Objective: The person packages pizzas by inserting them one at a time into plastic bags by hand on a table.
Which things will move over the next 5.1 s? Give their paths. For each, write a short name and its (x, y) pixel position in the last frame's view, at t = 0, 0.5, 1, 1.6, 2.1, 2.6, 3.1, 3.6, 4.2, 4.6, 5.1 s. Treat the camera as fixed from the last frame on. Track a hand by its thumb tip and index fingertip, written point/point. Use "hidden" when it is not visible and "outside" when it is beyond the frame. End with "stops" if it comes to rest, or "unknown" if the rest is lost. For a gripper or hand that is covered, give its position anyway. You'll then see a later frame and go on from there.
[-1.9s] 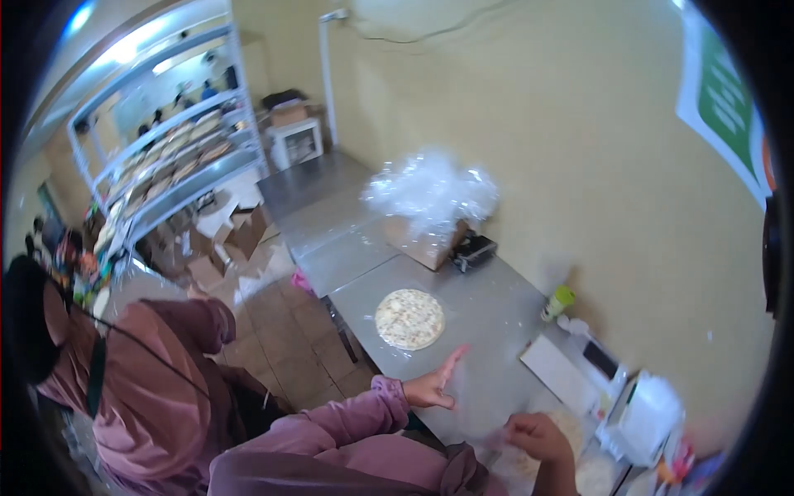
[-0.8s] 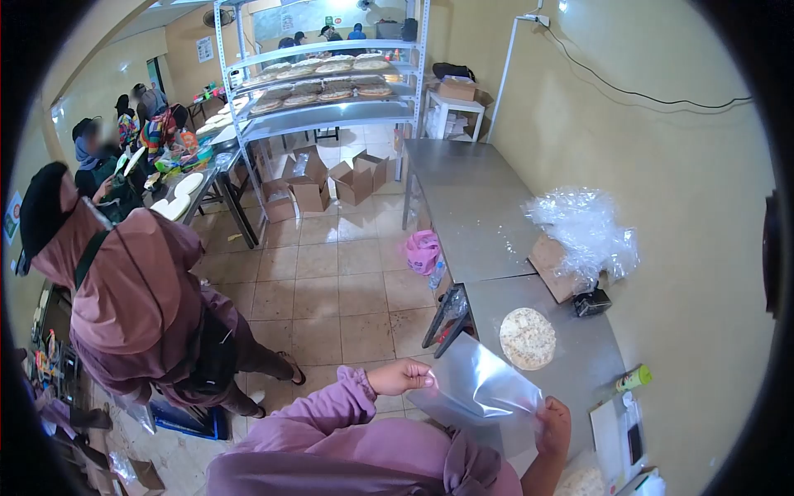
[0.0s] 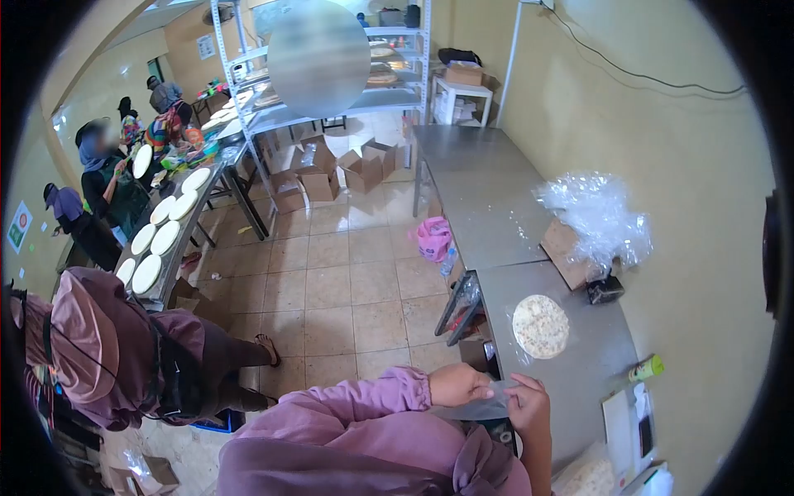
cheese pizza in cling film: (541, 326) (541, 326) (541, 326) (541, 324) (546, 337) (589, 413) (570, 444) (546, 429) (567, 423) (560, 413) (538, 387)
clear plastic bag: (484, 402) (475, 402) (454, 389) (426, 387) (413, 386) (446, 327) (566, 355) (579, 384) (564, 368) (553, 382) (543, 385)
left hand: (489, 399)/(479, 391) (453, 396)/(466, 391) (421, 382)/(444, 370) (391, 387)/(413, 371) (381, 385)/(403, 365) (430, 316)/(462, 280) (568, 333)/(595, 314) (564, 372)/(590, 372) (537, 383)/(544, 378) (527, 420)/(524, 416) (523, 432)/(519, 429)
right hand: (514, 398)/(510, 388) (504, 407)/(503, 391) (534, 375)/(531, 368) (558, 327)/(552, 326) (561, 345)/(556, 337) (607, 426)/(607, 402) (594, 456)/(595, 435) (577, 435)/(576, 414) (586, 435)/(586, 412) (578, 429)/(580, 404) (549, 403)/(544, 389)

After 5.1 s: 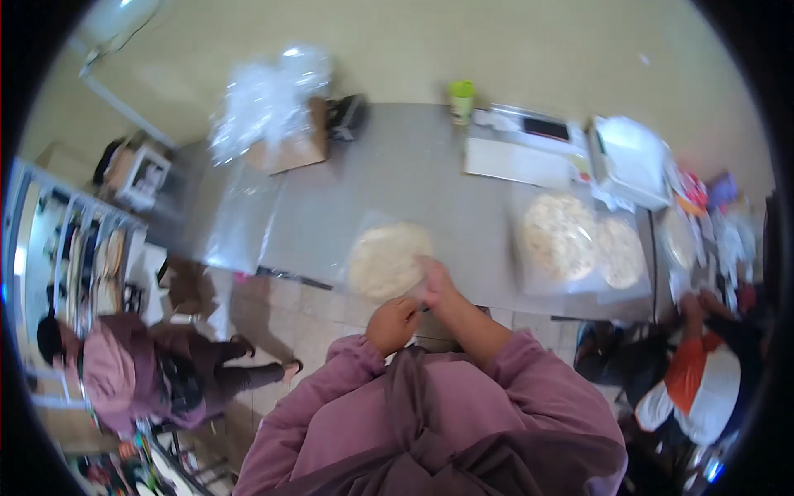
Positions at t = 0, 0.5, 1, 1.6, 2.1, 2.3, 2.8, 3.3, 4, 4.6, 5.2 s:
cheese pizza in cling film: (390, 260) (514, 199) (625, 249) (615, 233) stops
clear plastic bag: (386, 258) (511, 199) (622, 251) (618, 236) stops
clear plastic bag: hidden hidden hidden hidden (635, 150) (621, 142) (510, 171) (410, 290) (323, 295) (354, 324) (369, 305)
left hand: (418, 314)/(414, 315) (495, 301)/(490, 298) (502, 263)/(497, 263) (506, 250)/(501, 249) (467, 264)/(463, 265) (461, 261)/(458, 262) (405, 257)/(402, 247) (389, 317)/(393, 287) (319, 326)/(316, 330) (368, 342)/(356, 335) (380, 328)/(369, 318)
right hand: (412, 257)/(397, 252) (544, 224)/(528, 212) (630, 268)/(623, 266) (620, 167)/(619, 166) (617, 157)/(617, 159) (600, 137)/(597, 138) (470, 185)/(465, 180) (399, 256)/(410, 258) (399, 247)/(395, 224) (355, 311)/(351, 305) (390, 286)/(377, 285)

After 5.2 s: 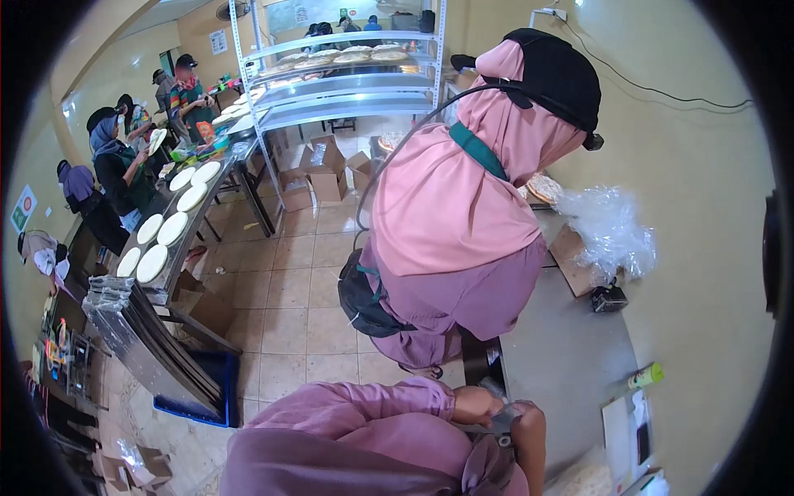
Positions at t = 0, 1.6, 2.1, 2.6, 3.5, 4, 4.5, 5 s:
stack of bagged pizzas: (583, 479) (583, 479) (583, 479) (588, 487) (576, 468) (582, 476) (588, 485) outside
clear plastic bag: (500, 409) (463, 387) (508, 445) (537, 473) (542, 471) (554, 480) (562, 492) outside
left hand: (489, 428)/(491, 414) (473, 413)/(489, 410) (491, 414)/(496, 423) (546, 457)/(546, 457) (595, 447)/(579, 450) (600, 447)/(592, 467) (611, 470)/(596, 475) outside
right hand: (519, 418)/(514, 407) (443, 395)/(444, 388) (548, 460)/(553, 452) outside (600, 492)/outside (604, 491)/(598, 494) outside/(604, 495) outside

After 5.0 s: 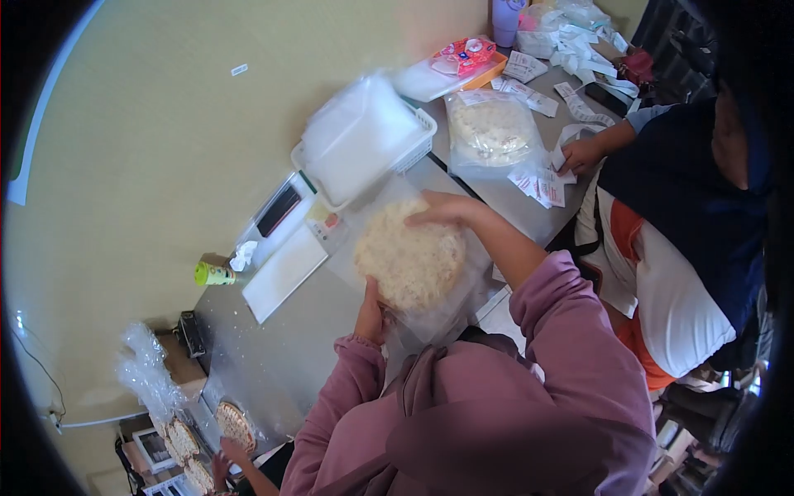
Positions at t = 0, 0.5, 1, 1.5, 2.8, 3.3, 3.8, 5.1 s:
stack of bagged pizzas: (411, 255) (413, 253) (435, 210) stops
clear plastic bag: (407, 347) (407, 333) (427, 300) (403, 318) (364, 375) (353, 377) (336, 442) (353, 474)
left hand: (366, 276)/(394, 277) (357, 274)/(388, 263) (376, 221)/(406, 226) (373, 306)/(373, 301) (337, 357)/(335, 356) (322, 403)/(315, 391) (327, 465)/(323, 449) outside/(352, 486)
right hand: (406, 224)/(406, 212) (418, 195)/(418, 214) (448, 159)/(446, 178) (372, 267)/(366, 231) (365, 360)/(369, 355) (345, 351)/(355, 344) (321, 424)/(323, 416) (307, 387)/(311, 379)

